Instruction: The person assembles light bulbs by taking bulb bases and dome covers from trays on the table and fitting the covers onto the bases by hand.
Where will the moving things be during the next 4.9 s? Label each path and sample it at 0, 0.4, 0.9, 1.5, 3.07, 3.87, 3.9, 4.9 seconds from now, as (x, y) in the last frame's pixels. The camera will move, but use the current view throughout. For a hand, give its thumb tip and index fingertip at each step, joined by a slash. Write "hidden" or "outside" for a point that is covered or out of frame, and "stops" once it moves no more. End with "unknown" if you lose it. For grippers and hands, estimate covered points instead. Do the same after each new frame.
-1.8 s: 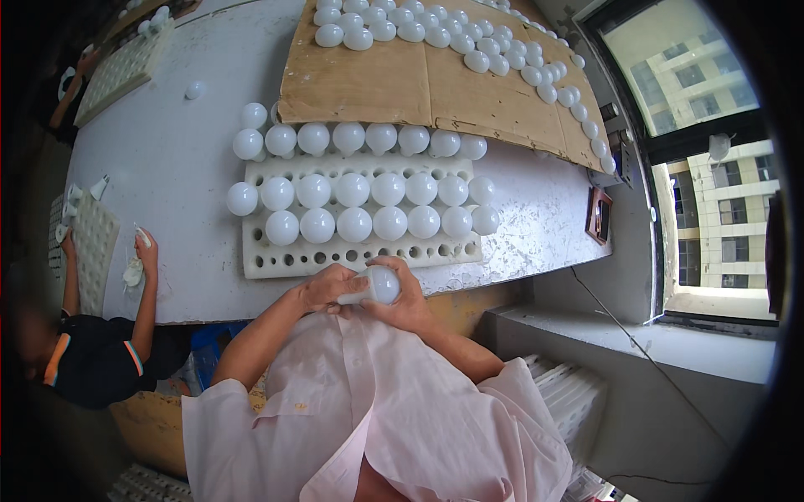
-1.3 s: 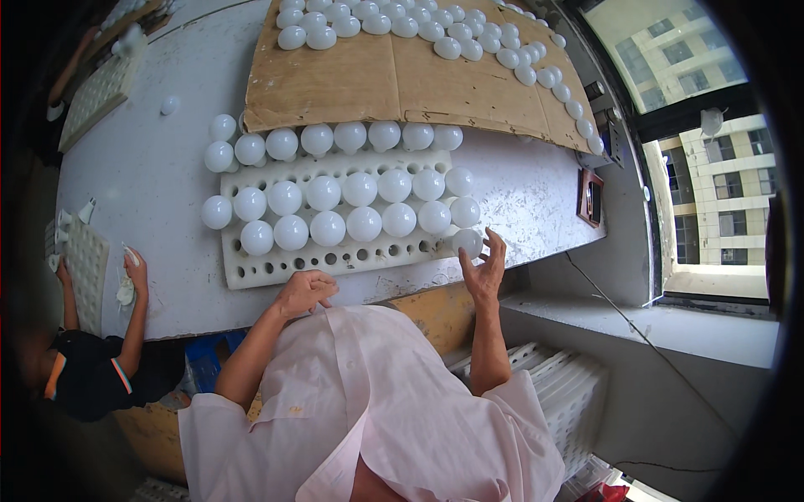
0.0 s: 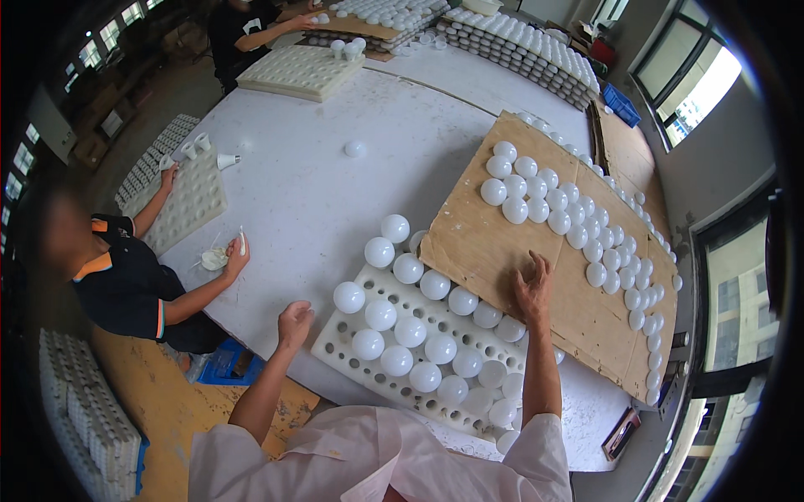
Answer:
white dome cover: (356, 149) (356, 149) (363, 153) (480, 237) stops
white dome cover: (499, 167) (499, 167) (499, 167) (499, 167) (515, 175) (542, 370) (534, 375) (414, 414)
white LED bulb base: hidden hidden hidden hidden hidden (209, 237) (209, 237) (306, 284)
left hand: (314, 312)/(309, 303) (358, 195)/(349, 180) (364, 164)/(355, 147) (469, 261)/(486, 228) (318, 410)/(304, 401) (297, 346)/(296, 341) (296, 342)/(295, 335) (314, 293)/(306, 273)

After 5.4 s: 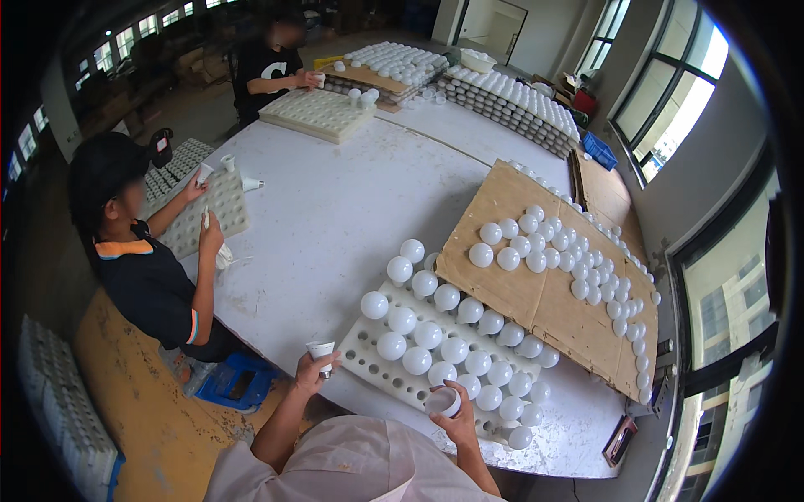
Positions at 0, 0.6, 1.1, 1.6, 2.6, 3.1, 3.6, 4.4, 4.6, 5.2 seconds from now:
white dome cover: (442, 403) (437, 408) (615, 333) (150, 319) (528, 429) (388, 303) (183, 358) (459, 393) (455, 394) (417, 411)
white LED bulb base: (322, 355) (352, 373) (241, 401) (267, 437) (401, 409) (307, 427) (267, 449) (444, 392) (440, 392) (409, 402)
left hand: (333, 357)/(332, 349) (364, 380)/(361, 367) (264, 414)/(261, 395) (297, 449)/(290, 433) (397, 423)/(399, 406) (328, 446)/(325, 426) (304, 463)/(294, 444) (418, 421)/(428, 401) (416, 419)/(423, 403) (400, 426)/(395, 411)
right hand: (427, 418)/(446, 383) (421, 425)/(440, 387) (622, 334)/(614, 311) (158, 331)/(144, 299) (524, 436)/(542, 411) (383, 326)/(374, 286) (192, 388)/(166, 340) (461, 409)/(458, 371) (448, 412)/(454, 372) (406, 429)/(410, 387)

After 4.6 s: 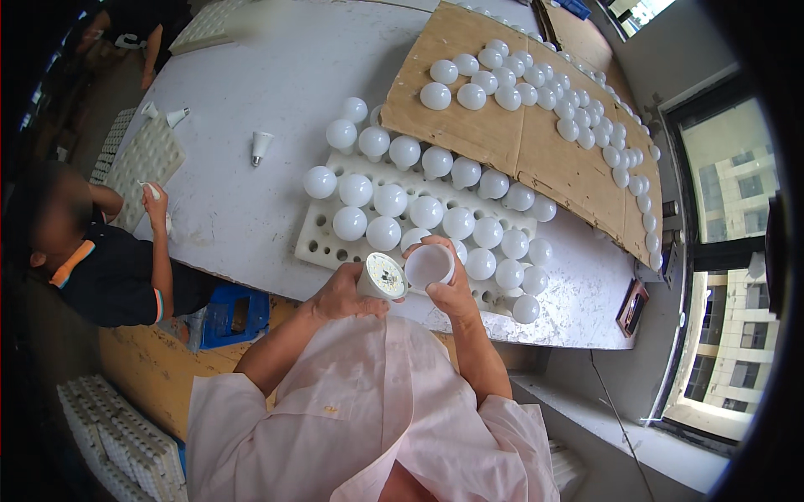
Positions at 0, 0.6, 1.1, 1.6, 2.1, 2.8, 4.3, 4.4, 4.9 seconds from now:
white dome cover: (436, 95) (436, 95) (436, 95) (436, 95) (436, 95) (436, 95) (450, 110) (464, 123) (604, 33)
white dome cover: (428, 266) (390, 295) (392, 297) (395, 307) (407, 313) (503, 307) hidden hidden (500, 302)
white LED bulb base: (382, 277) (366, 296) (373, 292) (373, 303) (387, 312) (492, 299) hidden hidden hidden
white LED bulb base: (260, 147) (260, 147) (260, 147) (260, 147) (260, 147) (260, 147) (260, 147) (205, 94) (221, 103)
left hand: (385, 309)/(394, 284) (375, 318)/(368, 299) (387, 308)/(376, 292) (393, 307)/(386, 300) (398, 306)/(393, 311) (391, 371)/(405, 351) (258, 159)/(234, 162) (266, 155)/(243, 154) (277, 162)/(273, 163)
right hand: (424, 292)/(423, 239) (384, 319)/(375, 268) (384, 314)/(377, 270) (380, 314)/(372, 279) (386, 317)/(383, 289) (487, 312)/(507, 295) (443, 122)/(464, 99) (462, 127)/(476, 115) (576, 41)/(600, 32)

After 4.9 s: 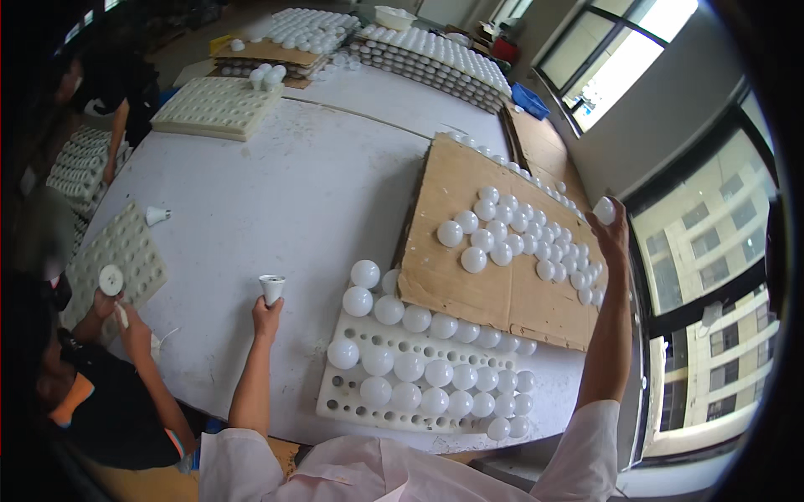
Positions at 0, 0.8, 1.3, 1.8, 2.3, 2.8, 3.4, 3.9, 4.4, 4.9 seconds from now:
white dome cover: (604, 211) (469, 394) (444, 422) (443, 441) (436, 449) (415, 453) (419, 464) (441, 483) (440, 458) (425, 461)
white LED bulb base: (271, 290) (326, 416) (378, 420) (386, 431) (386, 436) (378, 437) (388, 442) hidden hidden hidden
left hand: (278, 301)/(272, 300) (346, 439)/(342, 423) (403, 459)/(392, 433) (409, 471)/(401, 441) (409, 473)/(397, 448) (401, 467)/(385, 449) (421, 462)/(403, 451) (437, 472)/(415, 466) (441, 455)/(420, 445) (431, 455)/(407, 444)
right hand: (580, 219)/(598, 203) (468, 402)/(464, 362) (433, 437)/(427, 392) (438, 454)/(425, 410) (427, 464)/(419, 422) (405, 465)/(397, 431) (406, 461)/(402, 447) (420, 478)/(425, 478) (422, 460)/(429, 455) (407, 461)/(414, 454)

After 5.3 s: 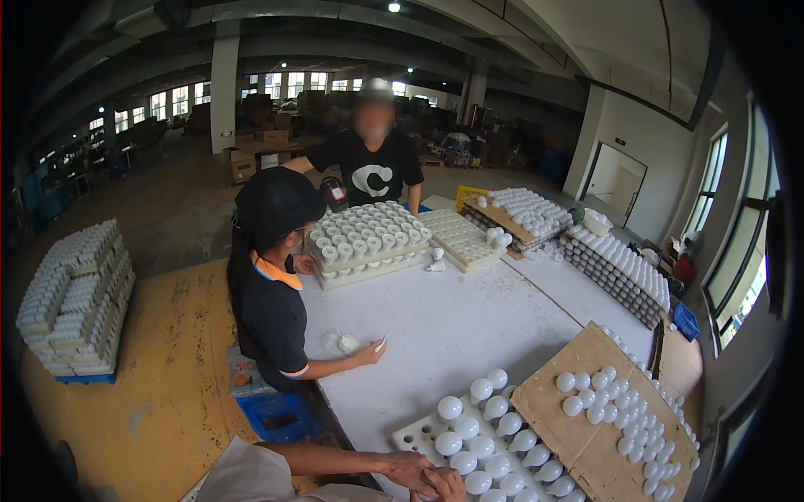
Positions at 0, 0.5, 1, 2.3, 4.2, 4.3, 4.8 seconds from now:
white dome cover: (440, 494) (436, 501) outside outside hidden hidden hidden
white dome cover: (573, 405) (573, 405) (573, 405) (573, 405) (589, 431) (586, 429) hidden
left hand: (431, 497)/(422, 484) outside/(421, 497) outside/(427, 494) (402, 442)/(394, 429) (422, 468)/(418, 457) (414, 471)/(411, 462) (372, 485)/(373, 484)
right hand: (414, 492)/(424, 472) outside/(434, 489) outside/(456, 493) outside (577, 427)/(599, 426) (577, 425)/(599, 426) (536, 420)/(558, 414)

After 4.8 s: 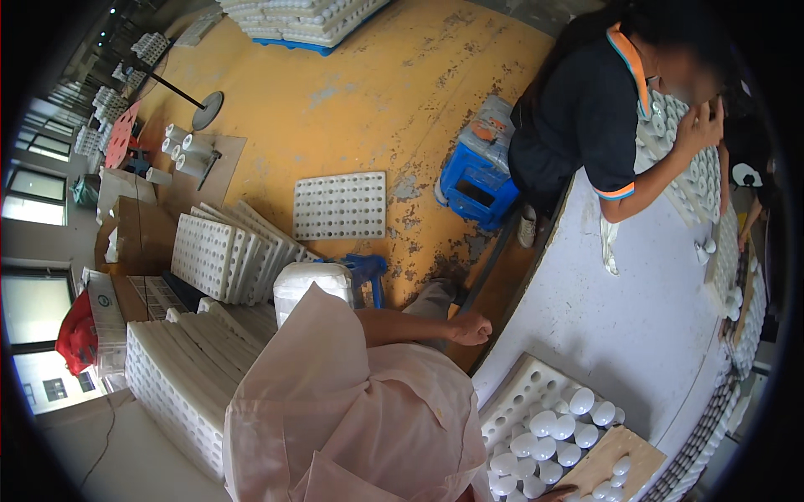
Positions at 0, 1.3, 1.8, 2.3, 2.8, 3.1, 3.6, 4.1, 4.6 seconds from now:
left hand: (484, 338)/(485, 336) (531, 348)/(542, 335) unknown
right hand: (586, 448)/(589, 463) (570, 483)/(573, 497) (574, 484)/(576, 498) (566, 484)/(570, 500) (571, 484)/(576, 499) (570, 489)/outside (565, 483)/(568, 498) stops

